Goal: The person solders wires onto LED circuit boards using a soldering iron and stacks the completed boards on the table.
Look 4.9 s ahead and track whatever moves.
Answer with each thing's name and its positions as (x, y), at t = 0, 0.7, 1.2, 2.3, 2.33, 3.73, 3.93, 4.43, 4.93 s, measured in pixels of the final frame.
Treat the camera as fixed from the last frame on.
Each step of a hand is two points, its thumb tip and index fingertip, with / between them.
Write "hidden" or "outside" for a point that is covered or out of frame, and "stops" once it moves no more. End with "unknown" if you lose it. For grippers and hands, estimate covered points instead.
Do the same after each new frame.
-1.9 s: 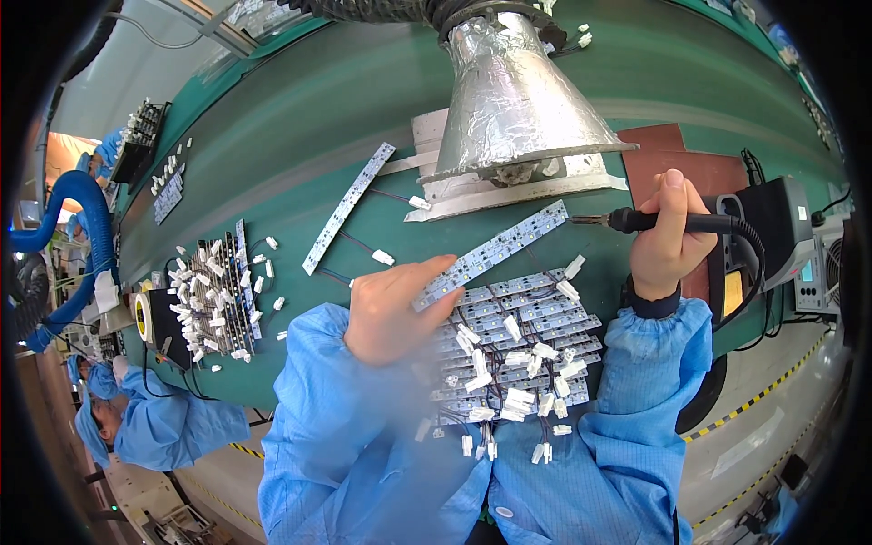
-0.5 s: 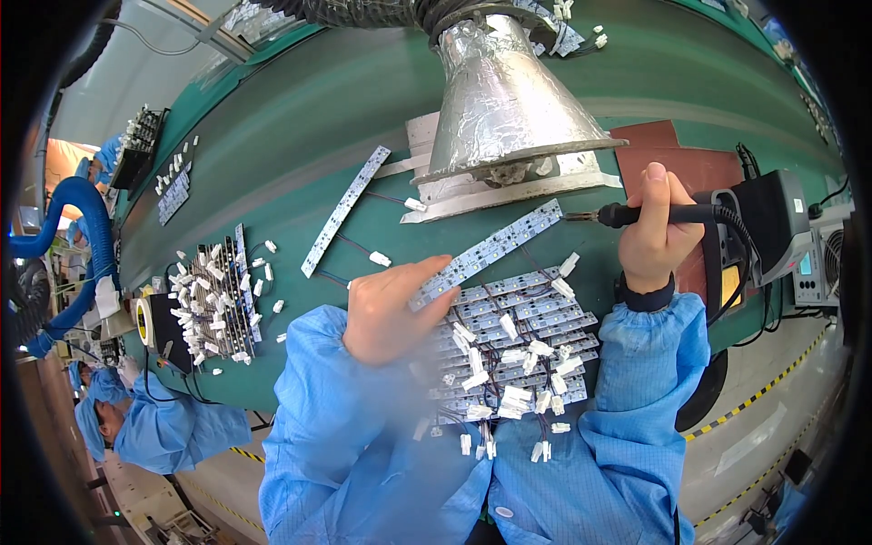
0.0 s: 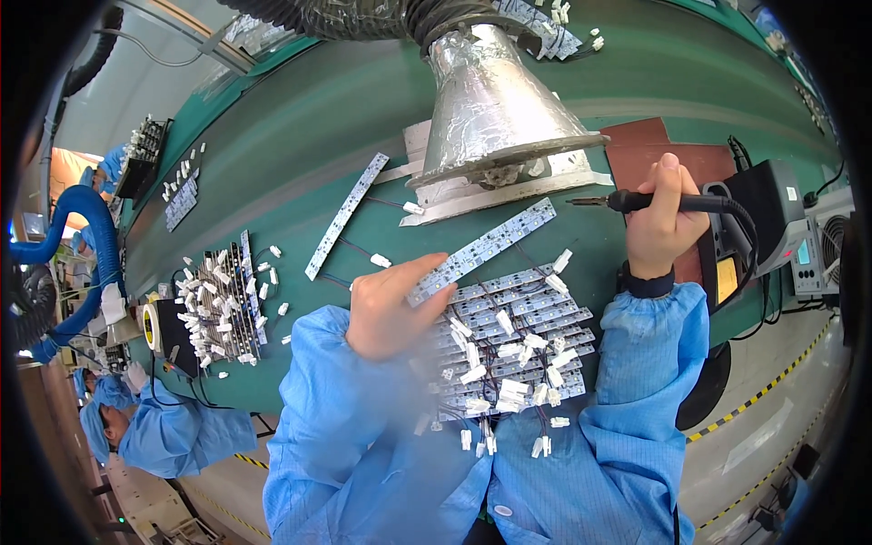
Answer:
black soldering iron: (657, 202) (667, 199) (663, 197) (664, 198) (663, 198) (672, 203) (674, 209) (570, 325) (532, 327)
LED strip board with wires: (482, 251) (345, 244) (336, 208) (334, 218) stops
LED strip board with wires: (490, 283) (490, 283) (490, 283) (491, 261) (491, 258) (462, 294) (460, 254) (459, 259) (456, 260)
left hand: (445, 289)/(437, 258) (286, 302)/(298, 286) (328, 252)/(319, 229) (439, 290)/(437, 278) (438, 287)/(437, 276) (406, 289)/(415, 285) (409, 265)/(421, 257) (448, 299)/(444, 256) (447, 302)/(444, 259)
right hand: (670, 158)/(646, 189) (683, 158)/(659, 190) (675, 156)/(652, 190) (680, 157)/(657, 188) (680, 157)/(657, 188) (697, 161)/(672, 191) (707, 170)/(681, 202) (595, 300)/(582, 308) (535, 301)/(540, 311)

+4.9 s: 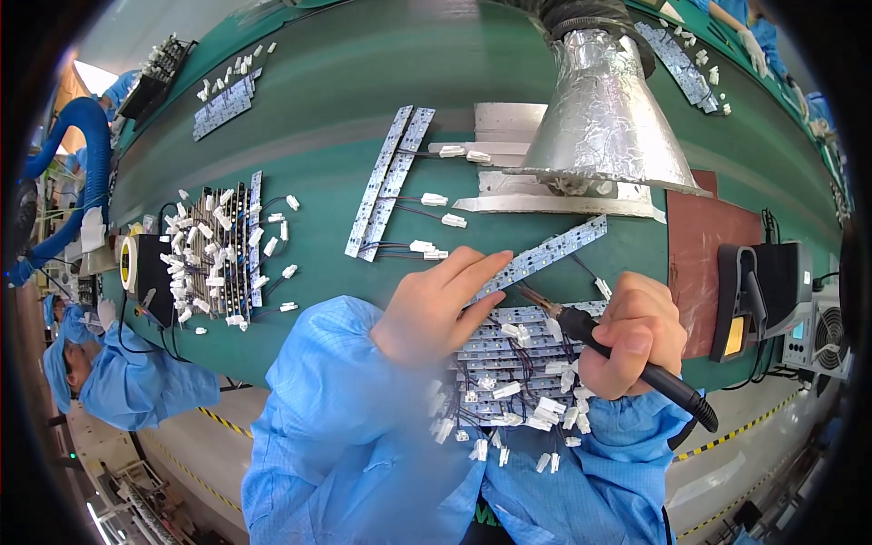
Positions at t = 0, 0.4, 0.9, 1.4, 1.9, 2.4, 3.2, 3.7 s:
black soldering iron: (613, 347) (611, 345) (610, 344) (650, 329) (669, 303) (661, 299) (655, 298) (695, 293)
right hand: (630, 323)/(616, 332) (625, 317)/(614, 329) (625, 320)/(614, 331) (682, 315)/(653, 325) (709, 280)/(675, 297) (686, 266)/(657, 289) (680, 262)/(656, 286) (730, 259)/(695, 283)

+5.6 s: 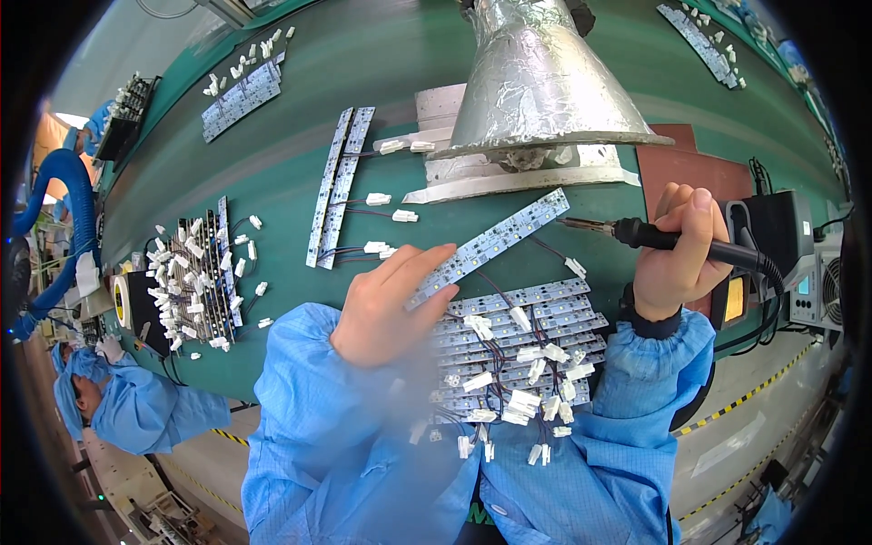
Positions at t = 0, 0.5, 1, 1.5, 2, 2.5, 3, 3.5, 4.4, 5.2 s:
black soldering iron: (668, 240) (671, 231) (662, 225) (662, 227) (696, 216) (697, 208) (607, 310) (579, 313) (572, 305) (649, 254)
right hand: (703, 192)/(670, 227) (702, 184)/(669, 212) (686, 179)/(654, 199) (684, 179)/(653, 194) (726, 177)/(699, 204) (725, 170)/(697, 195) (666, 289)/(625, 299) (613, 294)/(591, 301) (602, 285)/(585, 296) (698, 216)/(666, 250)

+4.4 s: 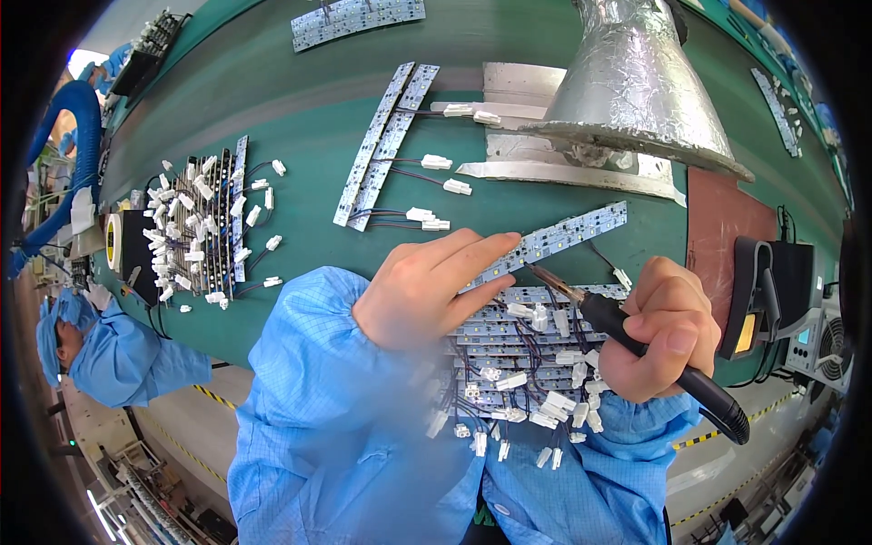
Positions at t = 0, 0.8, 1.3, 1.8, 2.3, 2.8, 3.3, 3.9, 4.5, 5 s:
black soldering iron: (634, 334) (702, 291) (756, 283) (741, 264) (734, 244) (738, 255) (736, 271) (734, 272) (734, 266) (729, 266)
LED strip board with wires: (542, 243) (537, 231) (400, 200) (361, 117) (362, 120) (371, 129) stops
bunch of LED strip boards: (357, 19) (357, 19) (357, 19) (357, 19) (357, 19) (357, 19) (357, 19) (457, 2) hidden hidden
left hand: (499, 286)/(512, 234) (487, 269)/(496, 223) (340, 265)/(345, 234) (366, 172)/(349, 137) (414, 219)/(391, 154) (418, 216)/(396, 163) (368, 46)/(357, 37) (420, 20)/(410, 6) outside (417, 7)/(409, 2)
right hand: (673, 323)/(643, 324) (755, 268)/(717, 290) (793, 268)/(762, 284) (769, 237)/(739, 255) (762, 222)/(735, 234) (763, 225)/(737, 242) (766, 240)/(737, 262) (765, 244)/(738, 267) (763, 241)/(736, 262) (759, 241)/(730, 262)

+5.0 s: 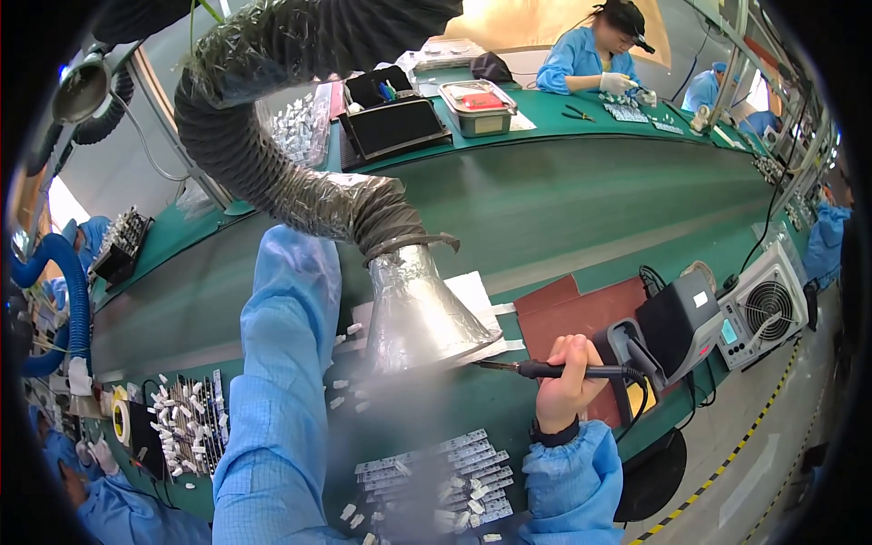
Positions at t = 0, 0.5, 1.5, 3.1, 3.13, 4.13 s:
black soldering iron: (559, 371) (573, 361) (565, 350) (429, 468) (430, 469) (487, 430)
bunch of LED strip boards: hidden (275, 229) (417, 430) (422, 436) stops
left hand: (315, 234)/(309, 227) (274, 203)/(280, 210) (398, 453)/(414, 418) (378, 449)/(372, 424) stops
right hand: (579, 335)/(562, 365) (591, 328)/(572, 357) (584, 318)/(561, 341) (435, 464)/(443, 461) (433, 462)/(442, 460) (503, 413)/(495, 421)

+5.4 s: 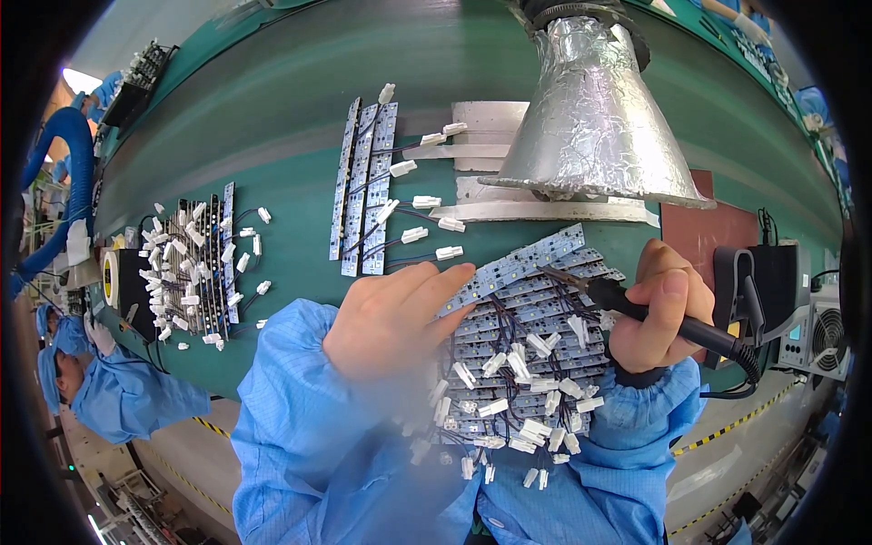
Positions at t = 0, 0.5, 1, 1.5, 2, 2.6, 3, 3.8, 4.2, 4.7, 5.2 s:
black soldering iron: (644, 309) (689, 278) (682, 269) (675, 265) (674, 262) (702, 243) (706, 243) (711, 253) (715, 302) (628, 383) (609, 373)
LED strip board with wires: (508, 268) (510, 268) (515, 266) (514, 263) (514, 264) (496, 265) (426, 269) (330, 185) stops
left hand: (456, 310)/(467, 267) (456, 307)/(465, 268) (453, 309)/(461, 269) (451, 310)/(459, 270) (452, 309)/(462, 268) (453, 292)/(453, 256) (350, 303)/(363, 281) (440, 286)/(442, 265) (459, 304)/(459, 273) (469, 310)/(470, 267) (468, 312)/(474, 273)
right hand: (668, 276)/(645, 298) (721, 233)/(688, 264) (712, 224)/(682, 258) (699, 220)/(670, 247) (699, 219)/(671, 251) (729, 206)/(700, 232) (735, 214)/(705, 230) (743, 220)/(706, 239) (756, 277)/(717, 293) (659, 381)/(625, 367) (635, 366)/(608, 359)

